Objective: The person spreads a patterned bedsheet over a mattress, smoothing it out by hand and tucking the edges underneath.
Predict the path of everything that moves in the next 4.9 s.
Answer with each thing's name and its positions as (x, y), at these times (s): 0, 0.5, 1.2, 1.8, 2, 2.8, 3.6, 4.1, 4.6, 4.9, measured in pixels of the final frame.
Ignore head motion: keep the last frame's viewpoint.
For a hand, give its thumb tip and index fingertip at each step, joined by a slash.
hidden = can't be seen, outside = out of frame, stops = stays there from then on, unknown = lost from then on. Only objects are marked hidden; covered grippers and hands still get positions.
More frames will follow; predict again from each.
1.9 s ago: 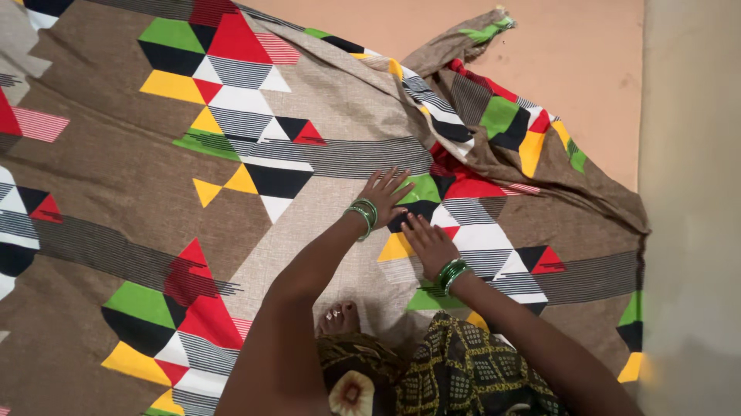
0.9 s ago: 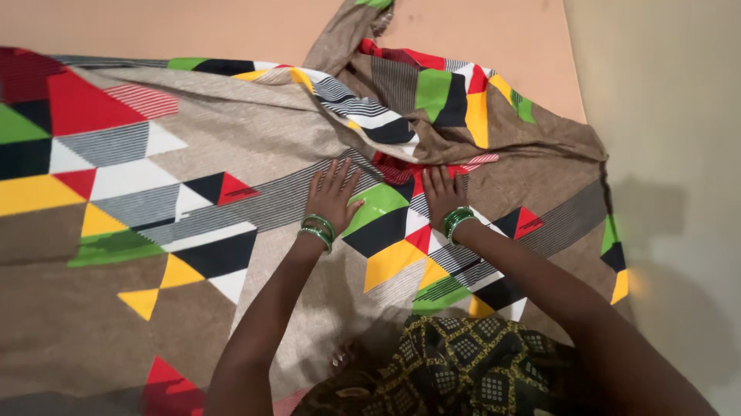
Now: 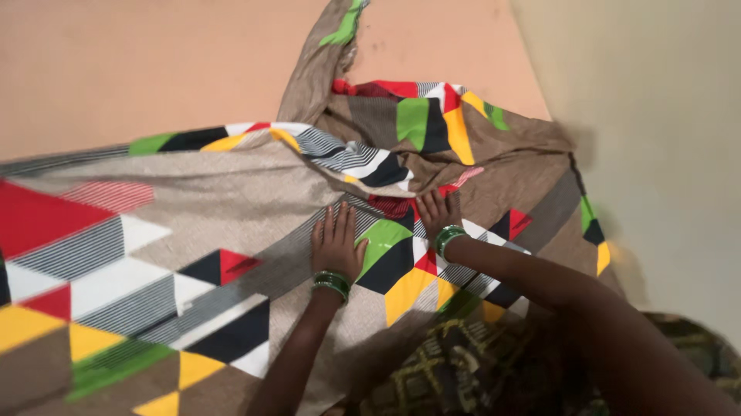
geometric patterned bedsheet: (289, 257) (292, 265) (274, 256) (280, 241) (286, 231) (291, 238) (297, 251) (293, 247) (293, 250) (304, 243)
left hand: (365, 241)/(350, 209) (365, 254)/(350, 224) (358, 264)/(357, 238) (396, 200)/(384, 182) (399, 194)/(387, 167) (391, 234)/(377, 200) (406, 250)/(396, 222) (405, 248)/(394, 222) stops
right hand: (426, 223)/(418, 194) (428, 235)/(420, 208) (405, 261)/(408, 224) (427, 169)/(425, 149) (426, 197)/(424, 183) (462, 106)/(447, 104) (572, 75)/(551, 51) (548, 138)/(527, 146) (521, 139)/(519, 111) (571, 109)/(585, 73)

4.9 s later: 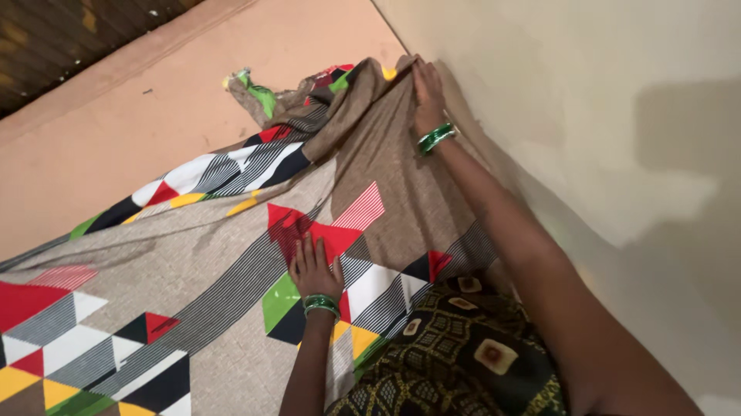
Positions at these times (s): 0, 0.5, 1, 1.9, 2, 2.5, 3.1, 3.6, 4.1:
geometric patterned bedsheet: (234, 295) (247, 284) (244, 285) (249, 277) (249, 276) (248, 278) (235, 291) (244, 303) (247, 308)
left hand: (336, 257)/(318, 238) (337, 248)/(319, 231) (336, 249)/(319, 231) (339, 245)/(322, 225) (339, 245)/(321, 226) (338, 243)/(321, 223) (306, 231)/(288, 209) (388, 231)/(372, 205) (376, 208)/(355, 180)
right hand: (422, 89)/(414, 56) (414, 186)/(400, 149) (446, 167)/(436, 123) (428, 203)/(394, 182) (437, 184)/(405, 159) (446, 179)/(445, 150) (466, 180)/(461, 142) (477, 220)/(458, 183) (495, 207)/(482, 163)

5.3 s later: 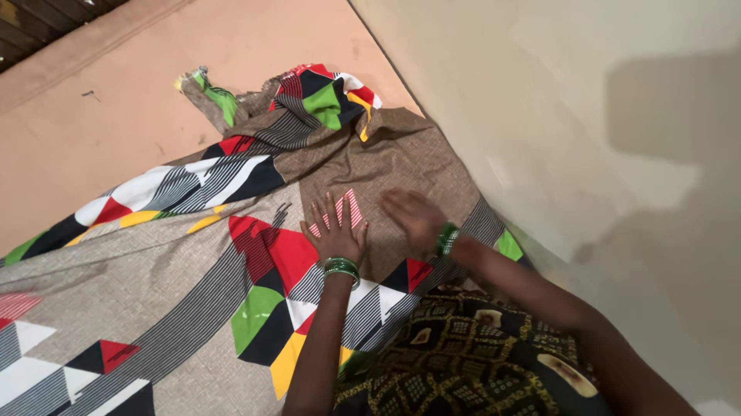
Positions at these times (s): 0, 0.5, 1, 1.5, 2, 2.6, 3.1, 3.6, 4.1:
geometric patterned bedsheet: (201, 304) (193, 295) (196, 273) (197, 257) (200, 255) (194, 269) (181, 264) (193, 271) (207, 298)
left hand: (366, 224)/(344, 195) (361, 224)/(342, 196) (314, 190)/(290, 172) (314, 187)/(292, 172) (311, 182)/(290, 167) (307, 185)/(287, 168) (305, 192)/(285, 169) (320, 192)/(299, 167) (386, 190)/(372, 160)
right hand: (408, 227)/(383, 199) (392, 180)/(377, 145) (389, 159)/(373, 136) (368, 115)/(361, 104) (360, 167)/(350, 158) (359, 169)/(356, 142) (406, 28)/(400, 27) (396, 173)/(379, 141) (441, 203)/(437, 163)

